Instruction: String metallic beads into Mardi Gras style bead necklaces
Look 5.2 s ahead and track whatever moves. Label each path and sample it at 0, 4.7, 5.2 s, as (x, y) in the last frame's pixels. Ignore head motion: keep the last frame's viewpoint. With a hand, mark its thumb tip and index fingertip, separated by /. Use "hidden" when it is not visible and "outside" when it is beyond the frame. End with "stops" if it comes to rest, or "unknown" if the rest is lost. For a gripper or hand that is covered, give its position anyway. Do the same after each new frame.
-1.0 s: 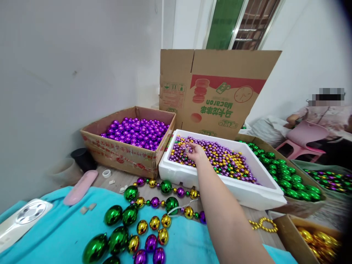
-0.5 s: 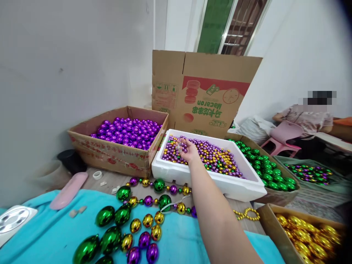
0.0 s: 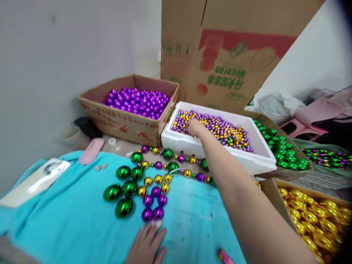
right hand: (184, 129)/(184, 129) (200, 134)/(202, 132) (206, 134)/(207, 133)

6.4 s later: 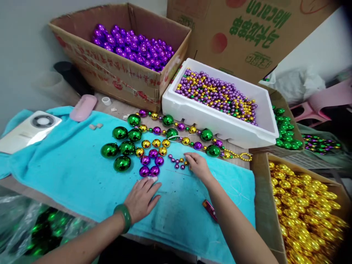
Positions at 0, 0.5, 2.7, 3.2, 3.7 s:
right hand: (186, 156)/(183, 155) (189, 159)/(186, 156) (197, 90)/(197, 90) (199, 98)/(200, 97) (209, 107)/(206, 106)

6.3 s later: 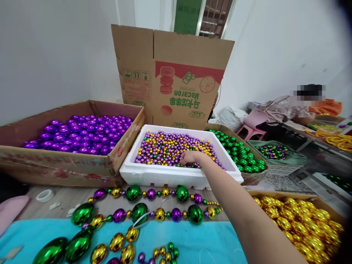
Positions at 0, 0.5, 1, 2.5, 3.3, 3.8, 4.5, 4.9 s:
small green bead: hidden hidden (169, 175) outside outside outside outside outside
right hand: (181, 166)/(181, 166) (177, 164)/(173, 163) (167, 190)/(162, 186) outside outside outside outside outside

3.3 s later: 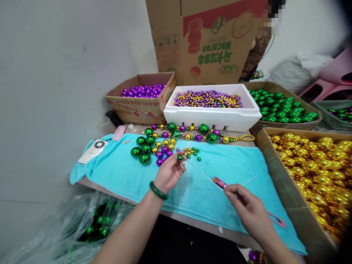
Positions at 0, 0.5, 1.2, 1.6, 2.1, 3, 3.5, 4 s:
small green bead: (180, 158) (180, 161) (212, 176) (209, 182) (206, 183) (207, 179) stops
long needle with thread: (206, 176) (203, 178) (204, 167) (199, 173) (195, 171) (199, 171) stops
medium purple bead: hidden hidden (168, 160) (174, 151) (172, 151) (184, 157) (187, 159) (186, 160)
left hand: (178, 154)/(182, 153) (180, 158)/(180, 154) (170, 164)/(170, 158) (173, 149)/(174, 149) (169, 149)/(173, 149) (183, 157)/(180, 151) (187, 160)/(184, 151) (187, 162)/(184, 152)
right hand: (226, 192)/(224, 195) (223, 194)/(222, 197) (215, 179)/(215, 182) (214, 185)/(213, 190) (211, 186)/(210, 190) (210, 181)/(210, 185) stops

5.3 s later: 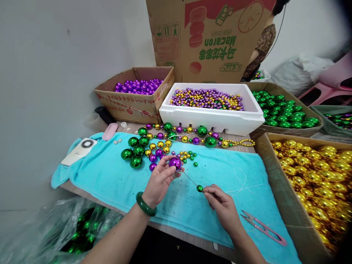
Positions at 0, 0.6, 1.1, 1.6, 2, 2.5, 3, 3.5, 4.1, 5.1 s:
small green bead: (200, 188) (200, 190) (206, 183) (212, 183) (208, 187) (208, 188) (205, 186) (190, 194) (193, 193) (196, 190)
long needle with thread: (191, 180) (192, 181) (198, 171) (205, 171) (197, 172) (195, 174) (191, 171) (169, 181) (173, 180) (178, 176)
medium purple bead: (175, 164) (179, 168) (201, 174) (206, 173) (200, 177) (200, 179) (199, 177) (181, 187) (183, 185) (187, 182)
small gold bead: hidden hidden hidden hidden (180, 151) (176, 150) (193, 170) (173, 180) (176, 178) (180, 175)
large green bead: (136, 162) (136, 162) (136, 162) (136, 162) (136, 162) (136, 162) (139, 160) (142, 162) (148, 162) (158, 165)
left hand: (175, 167)/(175, 158) (179, 172)/(178, 160) (184, 165)/(187, 158) (184, 150)/(186, 148) (179, 149)/(185, 148) (173, 149)/(179, 149) (148, 160)/(144, 155) (141, 160)/(142, 160) (153, 163)/(145, 158) (168, 169)/(156, 156)
right hand: (205, 193)/(202, 194) (204, 194)/(202, 195) (210, 187)/(209, 189) (216, 187)/(214, 189) (214, 191)/(212, 193) (213, 193)/(211, 196) (206, 192)/(206, 192) (192, 200)/(191, 203) (195, 200)/(194, 202) (200, 196)/(199, 199)

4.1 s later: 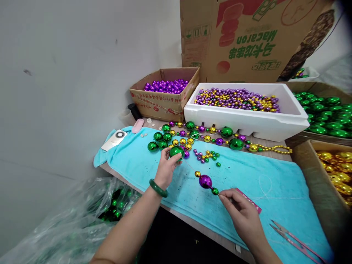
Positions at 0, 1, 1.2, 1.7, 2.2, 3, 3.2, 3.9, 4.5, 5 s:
long needle with thread: (197, 174) (202, 171) (203, 171) hidden hidden (205, 162) (205, 160) (203, 155) (202, 150) (190, 157)
medium purple bead: (205, 181) (210, 179) (210, 179) (214, 184) (213, 183) (212, 184) stops
small gold bead: (197, 174) (202, 172) (203, 173) (211, 178) (210, 177) (213, 177) (211, 175) (211, 175) hidden hidden
large green bead: (177, 153) (189, 156) (195, 160) (205, 165) (202, 163) (216, 164) (219, 166) stops
left hand: (181, 155)/(173, 150) (196, 162)/(184, 148) (197, 162)/(189, 150) (210, 172)/(202, 156) (208, 170)/(198, 154) (201, 165)/(202, 164) (201, 163)/(202, 161) (220, 156)/(217, 158) (195, 130)/(194, 132) (168, 142)/(171, 143)
right hand: (221, 196)/(218, 198) (225, 193)/(223, 197) (224, 192)/(222, 194) (221, 192)/(221, 192) (221, 191)/(220, 192) (222, 183)/(223, 180) (220, 181)/(218, 179) (232, 161)/(231, 159) (212, 163)/(209, 164) (206, 170)/(205, 171)

